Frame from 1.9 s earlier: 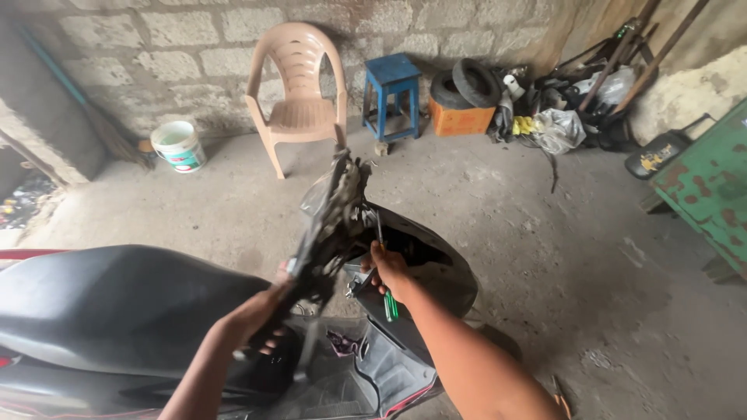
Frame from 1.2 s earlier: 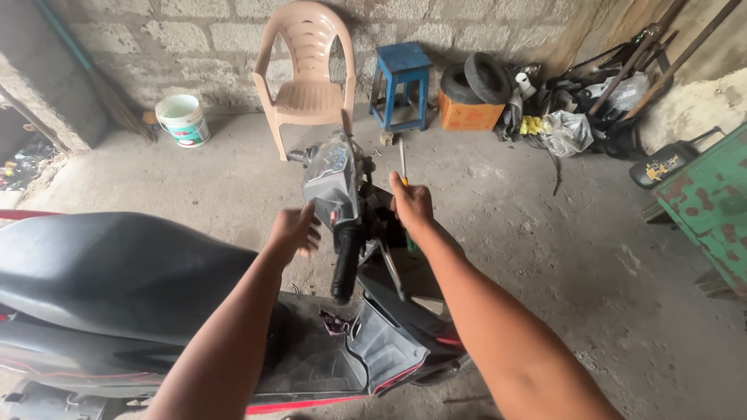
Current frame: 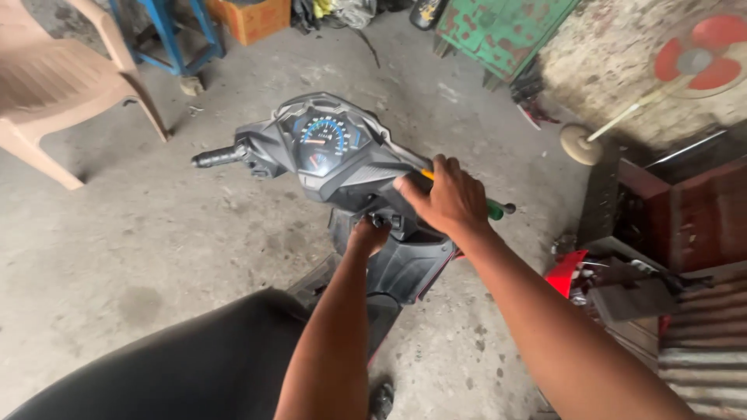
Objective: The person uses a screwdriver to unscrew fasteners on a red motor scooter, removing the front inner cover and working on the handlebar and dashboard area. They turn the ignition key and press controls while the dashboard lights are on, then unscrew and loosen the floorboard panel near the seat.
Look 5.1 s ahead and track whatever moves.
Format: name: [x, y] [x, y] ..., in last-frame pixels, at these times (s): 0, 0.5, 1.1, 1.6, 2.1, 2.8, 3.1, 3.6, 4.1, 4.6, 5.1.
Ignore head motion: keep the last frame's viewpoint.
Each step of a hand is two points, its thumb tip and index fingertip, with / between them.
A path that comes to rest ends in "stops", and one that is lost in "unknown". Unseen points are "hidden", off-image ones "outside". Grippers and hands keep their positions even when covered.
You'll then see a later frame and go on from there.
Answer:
scooter handlebar with dashboard: [330, 157] [324, 158] [322, 159] [320, 162] [318, 162] [317, 161] [306, 162] stops
yellow and green screwdrivers: [432, 176] [428, 179] [425, 179] [425, 180] [426, 182] [425, 155] [416, 126] [412, 122] stops
left hand: [390, 223]/[371, 215] [378, 224]/[375, 223] [373, 220]/[372, 227] [304, 221]/[306, 235] [270, 131]/[254, 126] [260, 158]/[246, 146] [252, 171]/[227, 165] [247, 176]/[220, 168] [244, 178]/[221, 169] [262, 221]/[217, 168] [250, 227]/[208, 174]
right hand: [400, 178]/[438, 169] [397, 198]/[435, 166] [396, 198]/[435, 163] [395, 199]/[434, 166] [396, 200]/[434, 169] [398, 180]/[429, 145] [394, 159]/[416, 120] [388, 156]/[419, 113] stops

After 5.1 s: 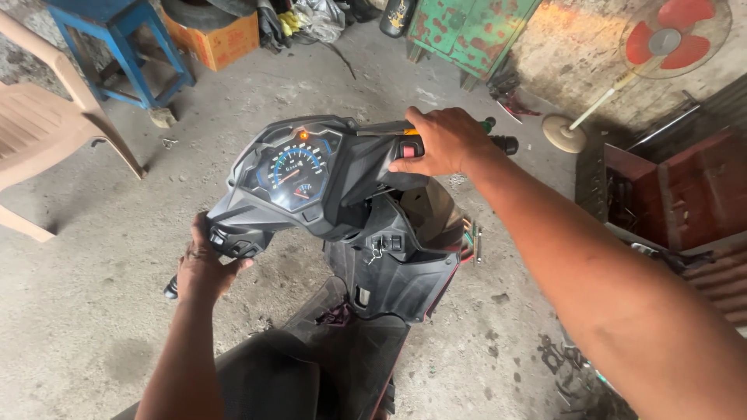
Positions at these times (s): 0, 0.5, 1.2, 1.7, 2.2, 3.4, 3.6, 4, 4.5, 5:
left hand: [252, 262]/[202, 211] [251, 263]/[204, 211] [250, 264]/[199, 213] [250, 263]/[203, 214] [248, 262]/[197, 212] [215, 254]/[203, 246] [216, 257]/[205, 250] stops
right hand: [395, 170]/[420, 127] [395, 170]/[422, 128] [394, 170]/[419, 125] [393, 171]/[419, 127] [392, 171]/[418, 127] [410, 159]/[415, 122] [413, 161]/[419, 123] stops

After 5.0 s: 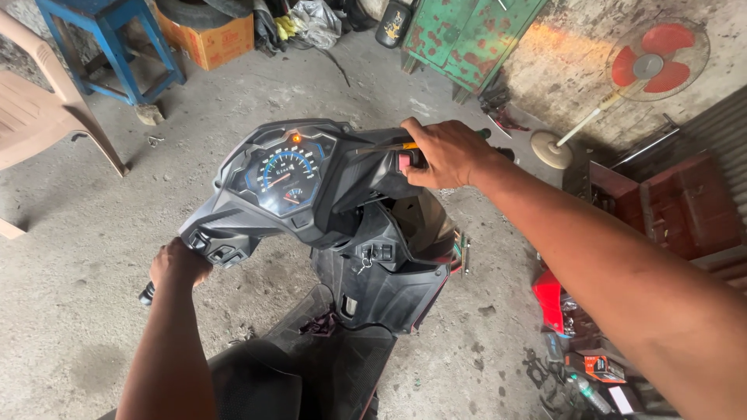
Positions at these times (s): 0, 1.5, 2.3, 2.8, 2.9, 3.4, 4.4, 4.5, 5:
yellow and green screwdrivers: [416, 146] [433, 143] [431, 148] [433, 149] [434, 149] [435, 145] [434, 148] stops
left hand: [199, 264]/[186, 255] [195, 263]/[187, 259] [197, 260]/[188, 253] [197, 260]/[189, 256] [198, 260]/[189, 256] [197, 259]/[188, 254] [209, 271]/[200, 248] [222, 274]/[211, 245] [233, 261]/[207, 242]
right hand: [408, 171]/[411, 131] [412, 176]/[433, 132] [406, 176]/[443, 154] stops

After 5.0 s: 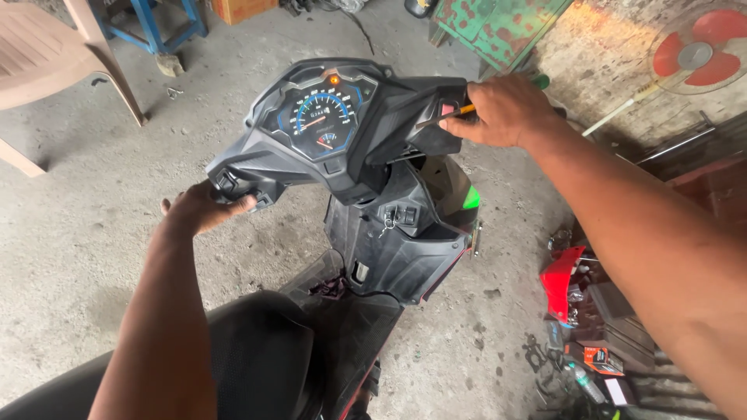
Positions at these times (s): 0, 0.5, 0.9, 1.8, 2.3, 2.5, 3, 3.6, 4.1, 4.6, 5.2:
left hand: [257, 205]/[231, 186] [257, 206]/[234, 184] [254, 203]/[238, 191] [257, 200]/[231, 201] [252, 215]/[227, 190] [253, 220]/[226, 193] [253, 219]/[225, 194] [247, 225]/[225, 193] [235, 221]/[220, 197] stops

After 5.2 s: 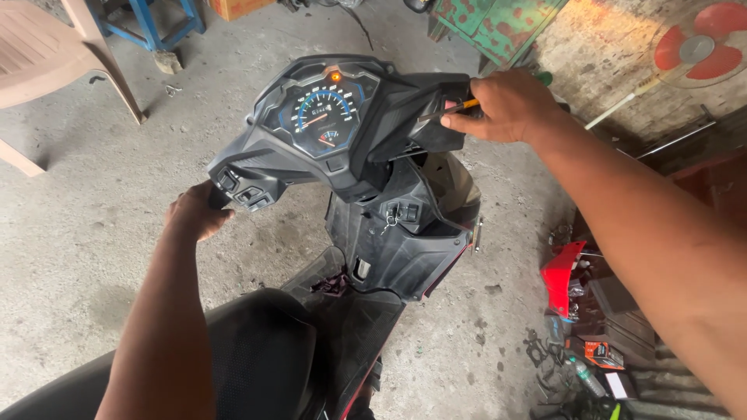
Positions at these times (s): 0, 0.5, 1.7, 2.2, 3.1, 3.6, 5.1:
left hand: [235, 214]/[223, 194] [235, 215]/[222, 194] [217, 214]/[213, 200] [218, 217]/[214, 200] [219, 215]/[215, 201] [218, 214]/[215, 202] [212, 218]/[207, 202]
right hand: [446, 128]/[488, 111] [445, 128]/[487, 114] [442, 130]/[483, 119] [443, 133]/[485, 119] [444, 130]/[486, 120] [445, 115]/[489, 116] [452, 153]/[483, 98]

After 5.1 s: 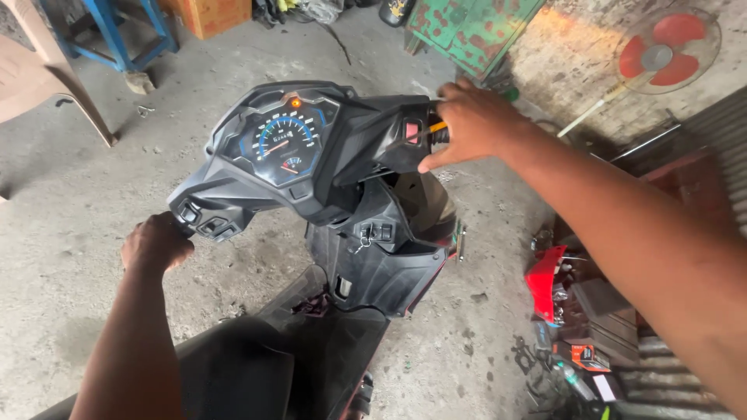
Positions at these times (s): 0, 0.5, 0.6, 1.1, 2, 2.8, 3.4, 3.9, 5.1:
left hand: [186, 245]/[181, 229] [184, 243]/[181, 228] [184, 241]/[182, 227] [184, 244]/[180, 226] [183, 242]/[179, 229] [183, 243]/[179, 229] [184, 242]/[180, 230] [185, 241]/[182, 228] [226, 248]/[189, 229]
right hand: [423, 172]/[451, 117] [429, 173]/[480, 133] [428, 169]/[478, 131] [415, 153]/[478, 137] [413, 149]/[466, 137] [413, 149]/[465, 134] [413, 147]/[468, 133] stops

